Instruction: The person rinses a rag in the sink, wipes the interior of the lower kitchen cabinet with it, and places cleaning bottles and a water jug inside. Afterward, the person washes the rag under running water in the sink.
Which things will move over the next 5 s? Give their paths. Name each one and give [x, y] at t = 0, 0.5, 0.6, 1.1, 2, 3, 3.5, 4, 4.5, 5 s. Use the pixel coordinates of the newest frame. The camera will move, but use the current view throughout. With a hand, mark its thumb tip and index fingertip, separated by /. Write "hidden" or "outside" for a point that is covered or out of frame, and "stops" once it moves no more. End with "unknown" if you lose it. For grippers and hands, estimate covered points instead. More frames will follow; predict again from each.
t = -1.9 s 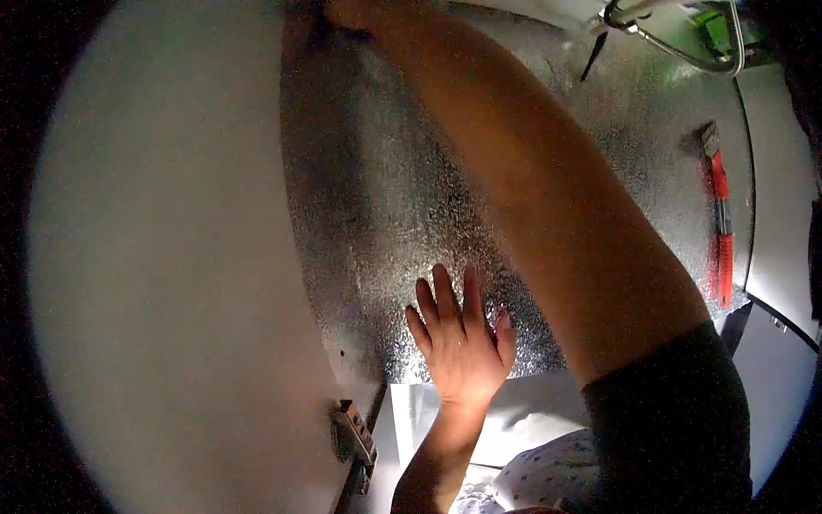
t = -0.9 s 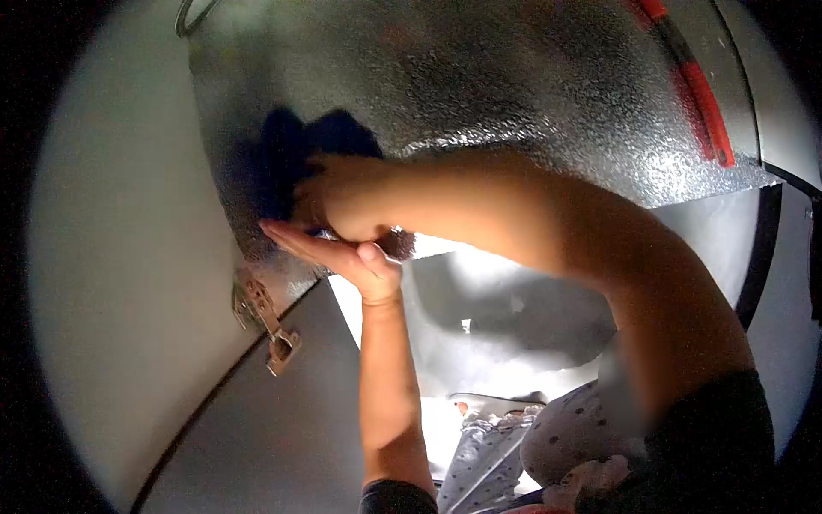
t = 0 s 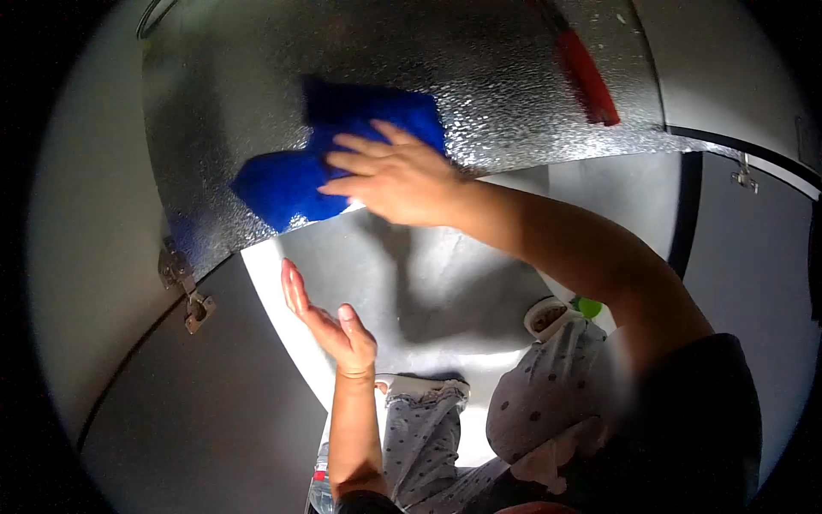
blue rag: [340, 145] [468, 112] [466, 115] [491, 112] [512, 101] [531, 46] [532, 47] [535, 42] [634, 35] [609, 12]
red-handled scraper tool: [582, 67] [559, 11] [556, 14] [247, 76] [191, 79] [166, 71] [187, 62] [190, 73] [197, 83] [197, 83]
left hand: [346, 302]/[292, 270] [608, 63]/outside [598, 47]/outside [266, 137]/[239, 108] [212, 116]/[193, 112] [192, 104]/[171, 91] [197, 107]/[163, 100] [195, 53]/[196, 34] [273, 155]/[241, 136] [387, 158]/[352, 134]
right hand: [358, 198]/[332, 181] [509, 176]/[492, 141] [507, 175]/[491, 141] [518, 169]/[498, 139] [520, 153]/[506, 120] [546, 83]/[535, 53] [546, 82]/[535, 52] [541, 85]/[533, 55] [609, 48]/[620, 28] [579, 40]/[583, 12]

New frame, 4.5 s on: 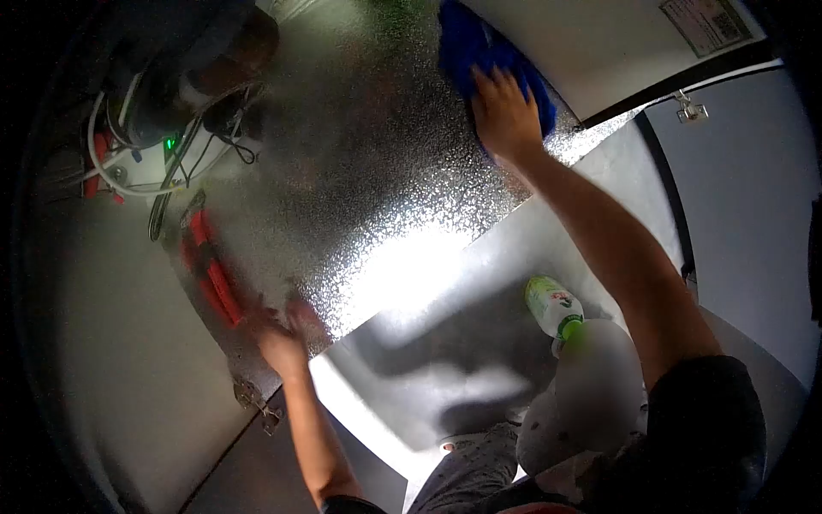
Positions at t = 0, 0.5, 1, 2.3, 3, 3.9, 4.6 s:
blue rag: [491, 67] [458, 65] [452, 33] [446, 68] outside stops
left hand: [286, 306]/[260, 298] [348, 294]/[322, 285] [344, 281]/[322, 273] [329, 247]/[292, 238] [313, 229]/[277, 223] [310, 234]/[276, 224] [313, 229]/[283, 220]
right hand: [477, 99]/[477, 70] [449, 112]/[439, 83] [448, 55]/[451, 27] [449, 96]/[443, 65] [289, 31]/[286, 20] [352, 4]/[355, 1] [285, 38]/[279, 32]

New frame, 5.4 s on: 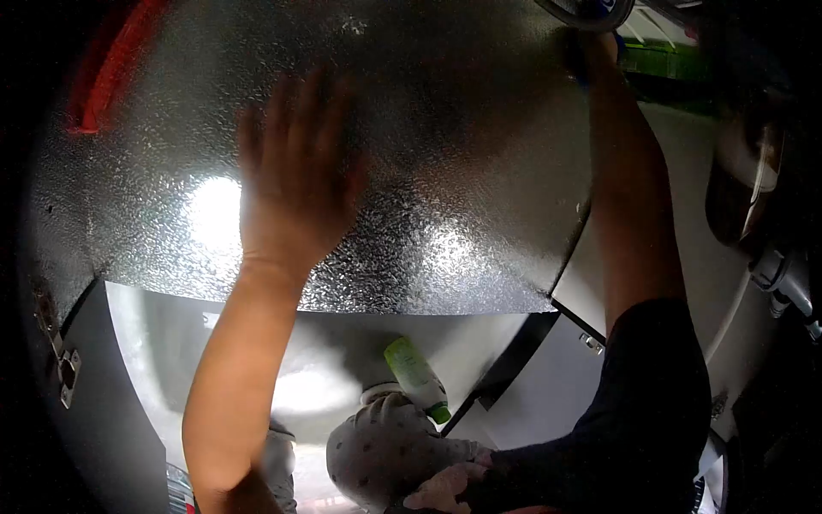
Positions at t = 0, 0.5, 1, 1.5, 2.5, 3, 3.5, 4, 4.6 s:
blue rag: [614, 45] [608, 39] [415, 97] [450, 97] [606, 115] [442, 265] [489, 248] [232, 324] [268, 426]
left hand: [356, 154]/[349, 84] [352, 161]/[340, 95] [361, 168]/[351, 100] [364, 156]/[351, 87] [362, 169]/[358, 97] [354, 174]/[343, 98] [285, 469]/[259, 438] [239, 457]/[234, 419] [229, 408]/[240, 392]
right hand: [581, 20]/[584, 14] [577, 25]/[582, 16] [416, 119]/[410, 92] [443, 137]/[426, 105] [593, 115]/[594, 105] [428, 294]/[418, 267] [471, 244]/[479, 213] [245, 349]/[217, 347] [419, 420]/[411, 391]

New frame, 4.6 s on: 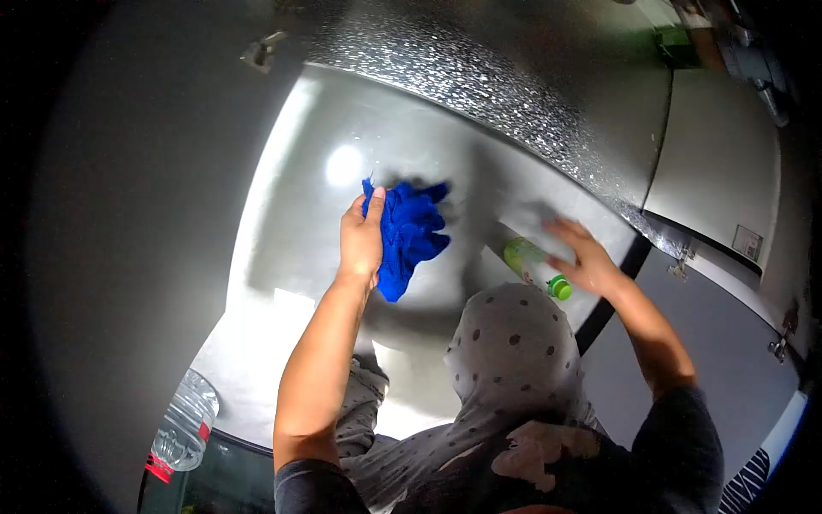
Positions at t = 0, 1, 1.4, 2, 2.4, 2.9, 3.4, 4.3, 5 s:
blue rag: [405, 234] [327, 362] [333, 327] [325, 311] [312, 104] [233, 225] [138, 307] [445, 379] hidden
white and green detergent bottle: [534, 266] [538, 250] [418, 39] outside stops
left hand: [380, 190]/[390, 193] [292, 321]/[331, 332] [308, 330]/[310, 299] [300, 324]/[293, 290] [295, 324]/[284, 284] outside/[284, 500] [242, 416]/[235, 412] [412, 364]/[421, 372] outside
right hand: [551, 263]/[548, 225] [560, 276]/[563, 257] [426, 13]/outside [332, 253]/[319, 170] [313, 98]/[334, 81] [222, 221]/[244, 190] [175, 355]/[138, 298] [437, 418]/[458, 367] unknown

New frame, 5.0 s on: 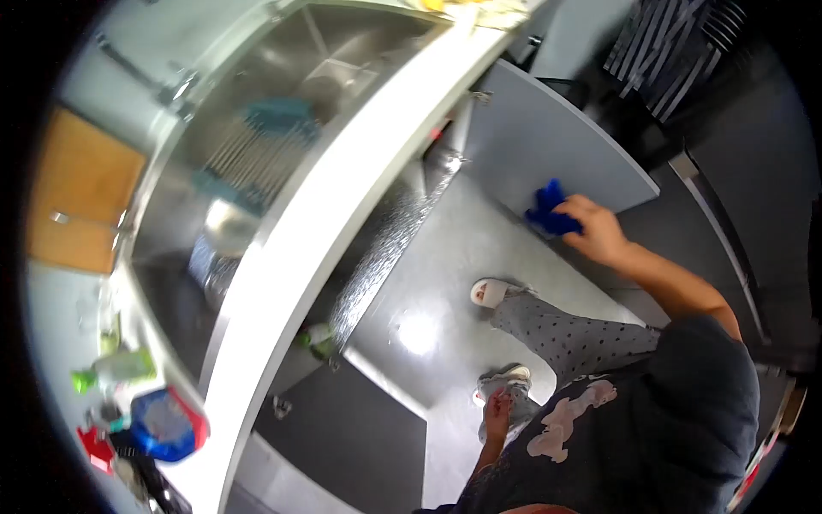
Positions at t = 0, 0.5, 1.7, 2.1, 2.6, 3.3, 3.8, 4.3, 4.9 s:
blue rag: [554, 212] [324, 441] [215, 391] stops
clear water jug with red cap: [495, 498] [495, 498] [495, 498] [490, 503] [491, 502] [490, 373] [376, 307] [335, 309] [335, 303]
left hand: [501, 398]/[500, 390] [538, 493]/[527, 490] [636, 508]/[634, 502] [645, 486]/[644, 475] [642, 489]/[640, 481] [529, 462]/[526, 450] [508, 368]/[507, 358] [431, 359]/[426, 350] [358, 326]/[359, 300]
right hand: [569, 235]/[560, 211] [325, 451]/[279, 443] outside outside outside [503, 424]/[503, 411] [380, 322]/[380, 309] [301, 297]/[300, 286] [306, 310]/[297, 306]

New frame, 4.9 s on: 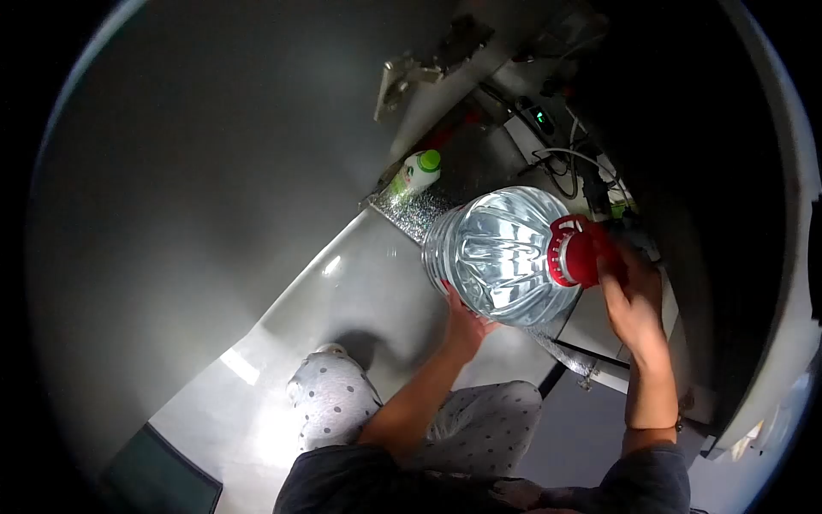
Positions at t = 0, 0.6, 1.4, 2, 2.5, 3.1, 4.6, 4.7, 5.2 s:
clear water jug with red cap: [507, 254] [529, 146] [490, 179] stops
left hand: [450, 280]/[482, 279] [495, 192]/[517, 184] [452, 385]/[451, 361] outside unknown
right hand: [606, 262]/[605, 236] [608, 135]/[620, 122] [468, 360]/[476, 324] outside outside outside outside outside outside

